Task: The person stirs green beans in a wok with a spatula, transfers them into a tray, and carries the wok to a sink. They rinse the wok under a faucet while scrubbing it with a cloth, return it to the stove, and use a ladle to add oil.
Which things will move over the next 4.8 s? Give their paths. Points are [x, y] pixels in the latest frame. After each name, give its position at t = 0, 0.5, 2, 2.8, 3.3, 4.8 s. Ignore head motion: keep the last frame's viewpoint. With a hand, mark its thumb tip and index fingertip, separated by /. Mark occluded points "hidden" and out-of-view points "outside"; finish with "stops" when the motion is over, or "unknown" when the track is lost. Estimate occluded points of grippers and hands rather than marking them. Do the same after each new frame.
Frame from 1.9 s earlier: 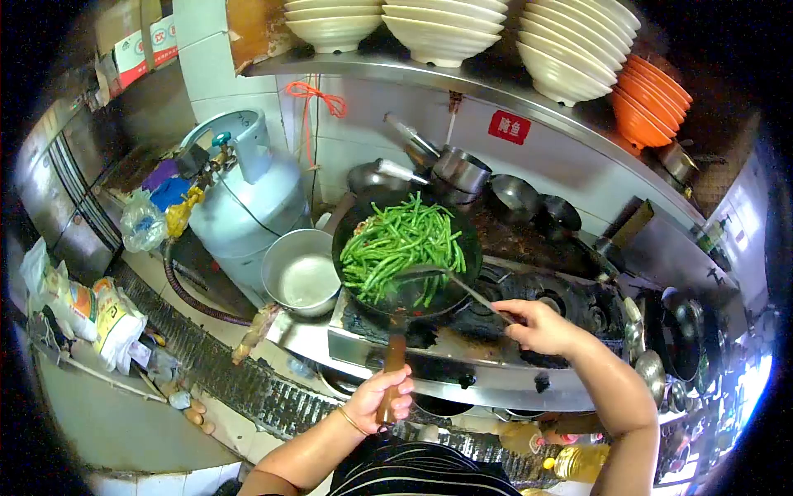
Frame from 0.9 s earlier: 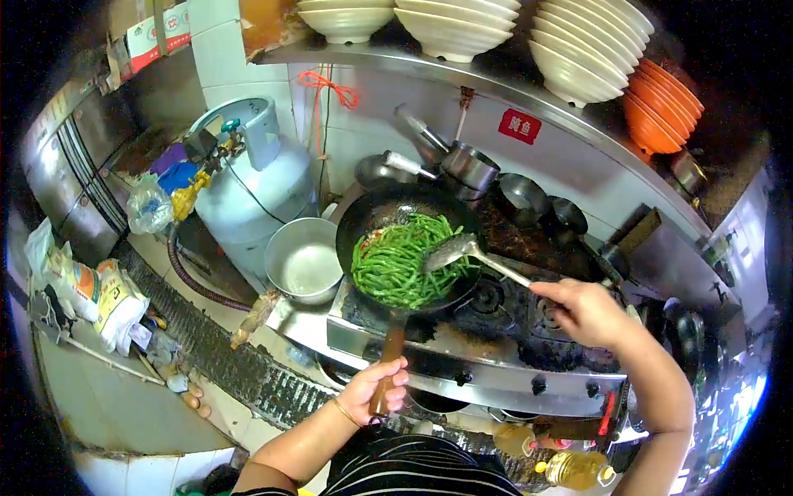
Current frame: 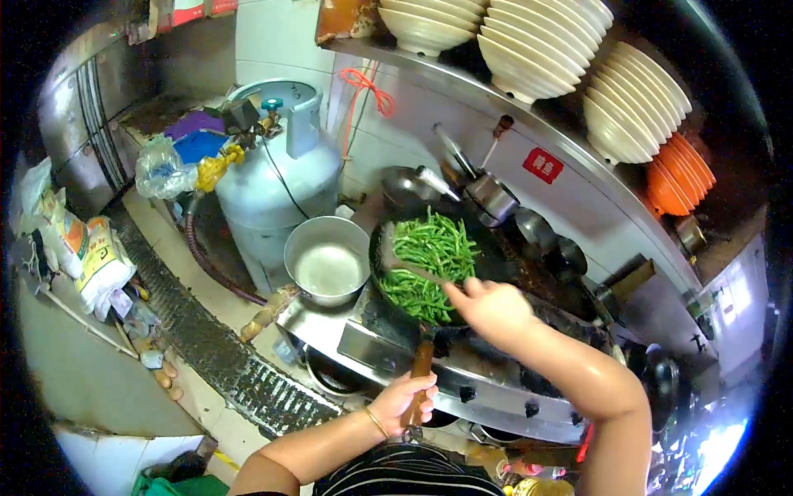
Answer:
slotted metal spatula: [416, 270] [490, 271] [443, 238] [537, 281] [505, 270] [487, 298]
right hand: [474, 307]/[454, 285] [543, 332]/[527, 307] [482, 273]/[465, 253] [599, 321]/[583, 301] [565, 322]/[550, 300] [539, 345]/[524, 323]

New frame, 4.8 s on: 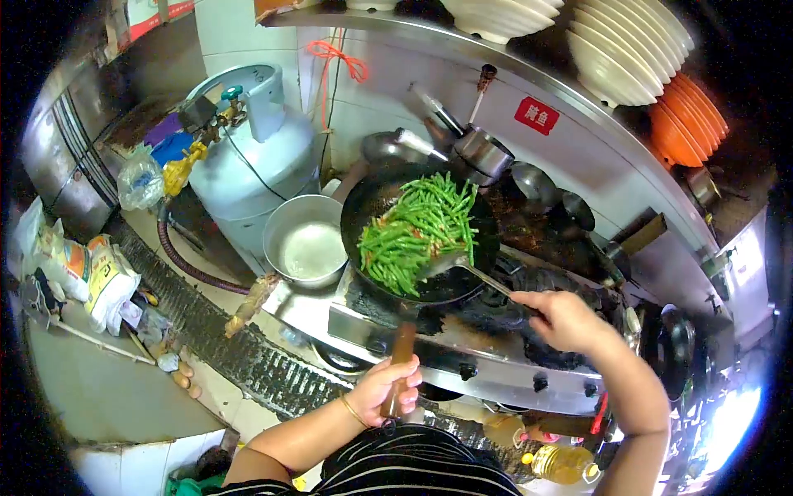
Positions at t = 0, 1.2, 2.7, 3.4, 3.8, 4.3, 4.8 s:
slotted metal spatula: [471, 269] [494, 236] [454, 226] [423, 261] [529, 242] [501, 232] [403, 217]
right hand: [535, 322]/[517, 297] [576, 281]/[552, 259] [524, 283]/[498, 253] [514, 295]/[477, 276] [604, 295]/[583, 269] [544, 287]/[533, 260] [461, 262]/[440, 234]

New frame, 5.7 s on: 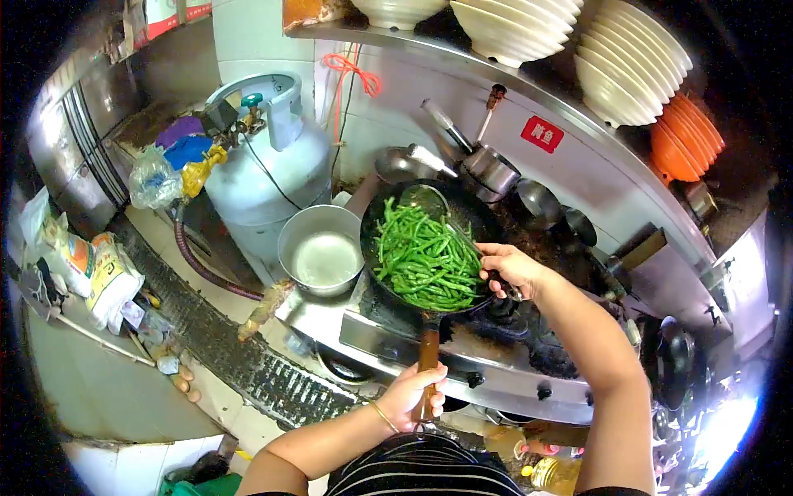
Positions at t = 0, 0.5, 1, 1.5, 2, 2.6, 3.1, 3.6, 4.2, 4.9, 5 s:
slotted metal spatula: [452, 223] [493, 261] [500, 278] [504, 211] [452, 253] [531, 282] [516, 216] [430, 250] [529, 247] [504, 245] [512, 226]
right hand: [485, 267]/[471, 250] [565, 315]/[543, 288] [568, 321]/[549, 301] [527, 261]/[518, 241] [527, 284]/[503, 266] [596, 317]/[574, 297] [556, 275]/[543, 251] [508, 280]/[478, 261] [604, 296]/[582, 271] [556, 292]/[541, 270] [558, 277]/[543, 258]

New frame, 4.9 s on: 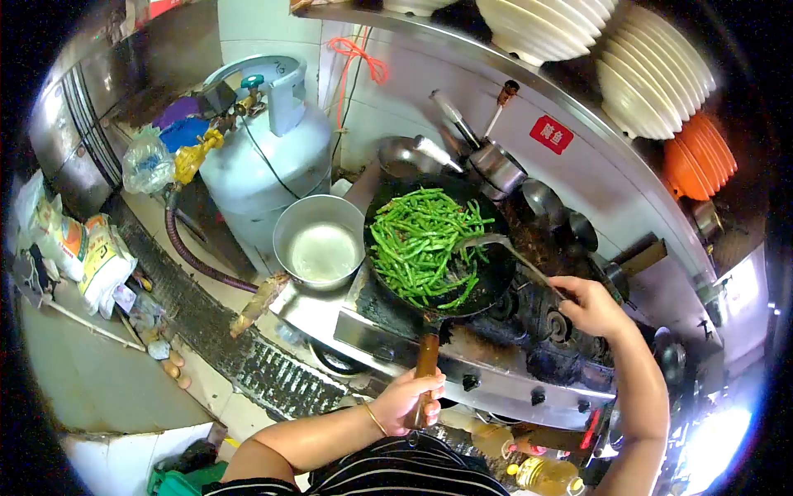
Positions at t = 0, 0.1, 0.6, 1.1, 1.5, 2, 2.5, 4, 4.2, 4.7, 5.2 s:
slotted metal spatula: [513, 252] [523, 232] [430, 229] [521, 257] [534, 286] [509, 241] [446, 231] [472, 280] [505, 241] [432, 239] [523, 261]
right hand: [563, 304]/[549, 280] [567, 290]/[552, 268] [498, 268]/[476, 247] [588, 304]/[570, 281] [605, 321]/[584, 301] [573, 302]/[556, 275] [508, 278]/[487, 251] [521, 346]/[512, 319] [550, 313]/[540, 284] [498, 279]/[476, 253] [591, 305]/[575, 287]

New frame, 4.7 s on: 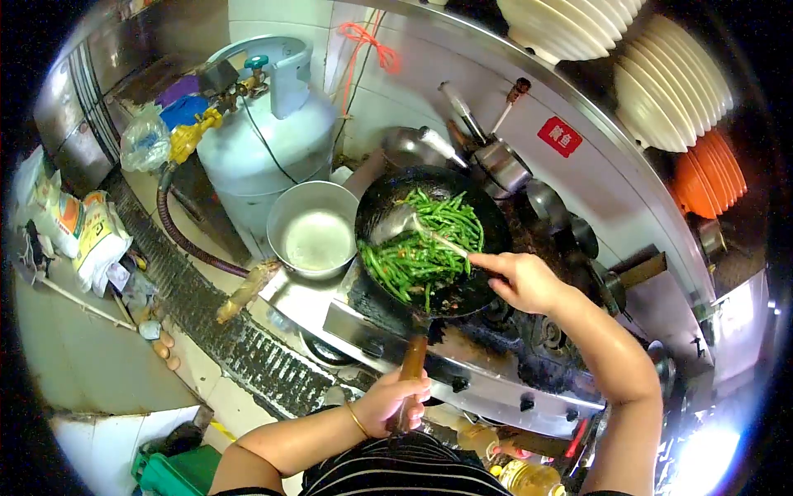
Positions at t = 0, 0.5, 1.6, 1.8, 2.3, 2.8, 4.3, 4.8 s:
slotted metal spatula: [431, 234] [524, 265] [422, 233] [474, 234] [544, 290] [496, 289] [523, 266] [503, 269]
right hand: [497, 282]/[476, 253] [592, 317]/[577, 297] [485, 277]/[464, 253] [537, 296]/[517, 268] [598, 359]/[585, 329] [533, 362]/[529, 328] [579, 327]/[564, 298] [552, 329]/[540, 305]

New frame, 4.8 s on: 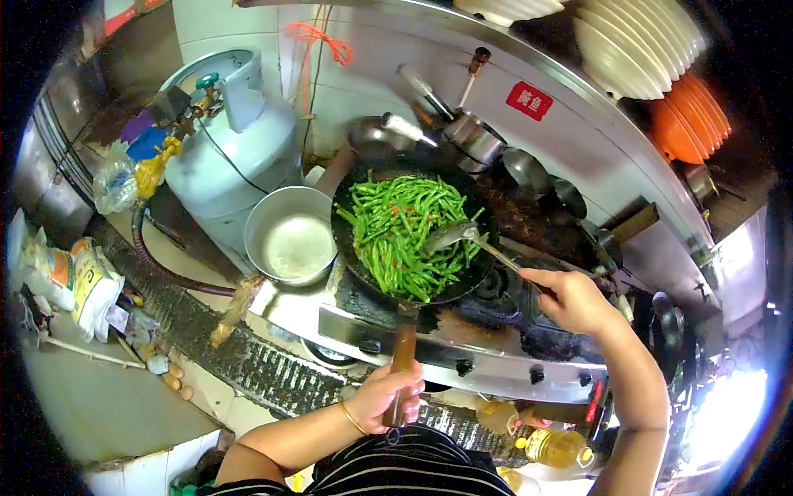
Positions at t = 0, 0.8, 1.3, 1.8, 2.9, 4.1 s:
black wok with wooden handle: [414, 231] [410, 230] [413, 228] [410, 228] [415, 228] [460, 245]
slotted metal spatula: [484, 246] [483, 240] [535, 251] [496, 241] [458, 263] [507, 243]
left hand: [420, 368]/[413, 379] [408, 366]/[401, 377] [409, 366]/[401, 377] [408, 365]/[402, 378] [403, 367]/[400, 374] [447, 373]/[447, 362]
right hand: [546, 301]/[529, 277] [567, 274]/[539, 254] [618, 293]/[591, 270] [550, 311]/[533, 280] [532, 298]/[503, 278] [427, 390]/[428, 368]

